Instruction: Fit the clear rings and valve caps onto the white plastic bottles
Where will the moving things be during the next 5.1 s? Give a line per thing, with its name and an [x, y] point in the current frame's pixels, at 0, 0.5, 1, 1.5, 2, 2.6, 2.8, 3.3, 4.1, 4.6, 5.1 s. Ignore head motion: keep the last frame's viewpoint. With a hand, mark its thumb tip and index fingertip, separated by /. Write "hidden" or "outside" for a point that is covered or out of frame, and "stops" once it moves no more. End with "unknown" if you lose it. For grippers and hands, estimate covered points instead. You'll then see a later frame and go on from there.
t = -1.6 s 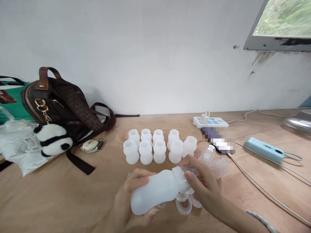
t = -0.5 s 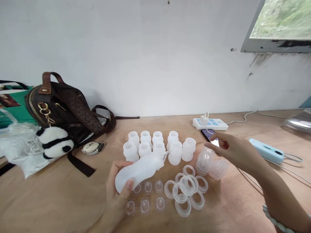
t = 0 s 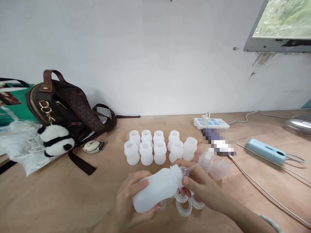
white plastic bottle: [155, 189] [148, 181] [151, 183] [148, 174] [196, 150] [192, 151] stops
clear screw ring: [177, 177] [172, 179] [176, 178] [177, 190] [220, 155] [204, 152] [202, 152] [199, 154] [162, 191] [160, 206] [223, 146]
clear nipple valve: [185, 172] [180, 179] [185, 178] [185, 187] [226, 156] [209, 151] [208, 152] [204, 155] [167, 191] [168, 208] [141, 177]
left hand: [156, 204]/[148, 183] [137, 179]/[142, 175] [144, 187]/[146, 178] [140, 180]/[139, 169] [149, 191]/[148, 165] [148, 187]/[149, 168] [148, 187]/[150, 170] [148, 187]/[151, 171] [161, 187]/[167, 194] [169, 203]/[162, 208] [144, 178]/[138, 190]
right hand: [176, 176]/[175, 180] [173, 198]/[166, 169] [172, 192]/[167, 175] [177, 209]/[170, 169] [214, 150]/[209, 151] [196, 150]/[201, 154] [193, 151]/[199, 154] [190, 152]/[194, 149] [176, 193]/[167, 195] [166, 213]/[155, 195] [220, 155]/[212, 143]

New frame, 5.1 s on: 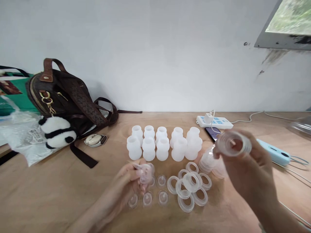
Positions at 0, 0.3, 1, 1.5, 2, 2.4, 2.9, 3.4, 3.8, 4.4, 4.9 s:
clear screw ring: [233, 144] [215, 155] [217, 179] [213, 179] [211, 178] [210, 177] [211, 180] [209, 181] [210, 195] [206, 191] [204, 187]
clear nipple valve: [145, 172] [147, 178] [142, 182] [153, 167] [154, 171] [158, 171] stops
left hand: [148, 173]/[141, 185] [146, 171]/[142, 180] [137, 176]/[137, 182] [148, 162]/[148, 170] [148, 167]/[151, 172] [148, 169]/[153, 168] [148, 172]/[152, 174] stops
right hand: [230, 153]/[221, 140] [216, 159]/[212, 143] [218, 185]/[211, 167] [213, 186]/[211, 171] [213, 186]/[207, 168] [212, 184]/[208, 173] [213, 186]/[208, 179] [211, 186]/[211, 183] [211, 201]/[214, 204] [209, 197]/[205, 195] [209, 195]/[203, 190]

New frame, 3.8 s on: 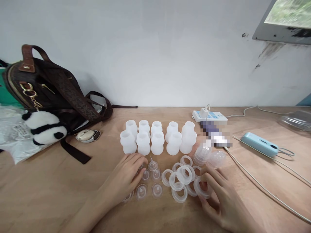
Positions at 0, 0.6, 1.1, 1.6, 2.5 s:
clear screw ring: [203, 186] [198, 183] [197, 179] [196, 178] [196, 176]
right hand: [203, 192]/[205, 194] [201, 188]/[197, 187] [201, 186]/[196, 182] [200, 185]/[194, 179] [199, 184]/[195, 177]

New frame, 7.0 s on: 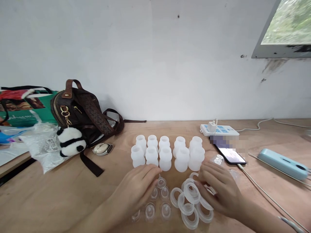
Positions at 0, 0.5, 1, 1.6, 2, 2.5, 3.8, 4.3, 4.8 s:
clear screw ring: [192, 193] [192, 193] [190, 186] [185, 167] [182, 166] [180, 161] [184, 203] [174, 178] [188, 179]
clear nipple valve: [131, 198] [131, 198] [131, 196] [150, 169] [179, 166] [180, 161] [193, 210] [185, 181] [195, 176]
left hand: [155, 179]/[164, 177] [148, 178]/[154, 168] [134, 200]/[130, 193] [156, 176]/[153, 171] [189, 172]/[178, 162] [184, 164]/[175, 153] [188, 229]/[183, 198] [180, 202]/[172, 172] [144, 157]/[136, 145]
right hand: [198, 180]/[203, 194] [192, 193]/[193, 185] [193, 192]/[191, 187] [186, 177]/[182, 163] [184, 173]/[181, 163] [180, 173]/[178, 157] [200, 208]/[208, 224] [190, 194]/[192, 181] [189, 188]/[183, 170]

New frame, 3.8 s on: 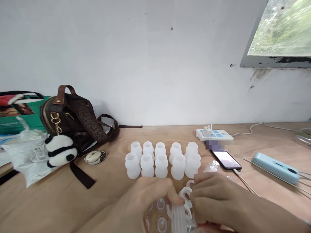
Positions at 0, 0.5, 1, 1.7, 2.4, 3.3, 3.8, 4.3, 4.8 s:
white plastic bottle: [133, 165] [133, 165] [132, 167] [124, 170] [149, 212] [154, 222] [154, 220] [153, 221] [159, 232]
clear screw ring: [178, 219] [168, 191] [184, 191] [183, 190] [177, 210] [182, 220] [182, 220] [180, 219] [182, 226]
clear nipple valve: [190, 223] [182, 192] [193, 189] [192, 191] [188, 210] [192, 219] [193, 219] [190, 218] [192, 221]
left hand: outside/[178, 212] [175, 217]/[167, 182] [139, 166]/[131, 153] [129, 175]/[122, 159] [148, 215]/[146, 203] outside/[151, 214] [153, 219]/[150, 210] outside/[149, 212] outside/[152, 226]
right hand: [194, 225]/outside [184, 209]/[187, 193] [184, 199]/[179, 179] [188, 195]/[181, 178] [187, 213]/[179, 213] [190, 223]/[179, 215] outside/[177, 188] outside/[178, 206] [178, 230]/[187, 220]

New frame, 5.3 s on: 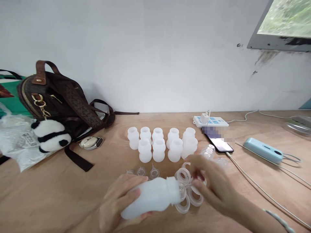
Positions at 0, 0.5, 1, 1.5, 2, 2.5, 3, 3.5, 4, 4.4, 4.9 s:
white plastic bottle: [147, 198] [147, 196] [148, 194] [151, 207] [114, 142] [126, 150] [132, 149] stops
clear dome cap: [207, 153] [207, 154] [187, 186] [189, 200] [117, 118] [123, 140] [129, 139] stops
clear screw ring: [173, 190] [173, 189] [173, 187] [177, 202] [115, 126] [124, 143] [130, 142] stops
clear screw ring: [178, 191] [178, 191] [178, 191] [178, 191] [178, 191] [178, 191] [178, 191] [178, 190] [175, 179] [175, 186] [173, 182]
clear nipple valve: [183, 188] [183, 187] [184, 185] [187, 199] [116, 118] [123, 139] [129, 137] stops
clear nipple valve: [130, 173] [130, 173] [130, 173] [130, 173] [130, 173] [130, 173] [130, 173] [130, 174] [138, 173] [165, 180] [177, 185]
right hand: [190, 171]/[189, 171] [205, 148]/[218, 154] [186, 189]/[188, 184] [191, 219]/[178, 195] [192, 179]/[183, 162] [191, 168]/[186, 160] [188, 166]/[186, 166] [177, 204]/[177, 188] [177, 187]/[171, 174] [179, 196]/[169, 181] [175, 192]/[176, 174]

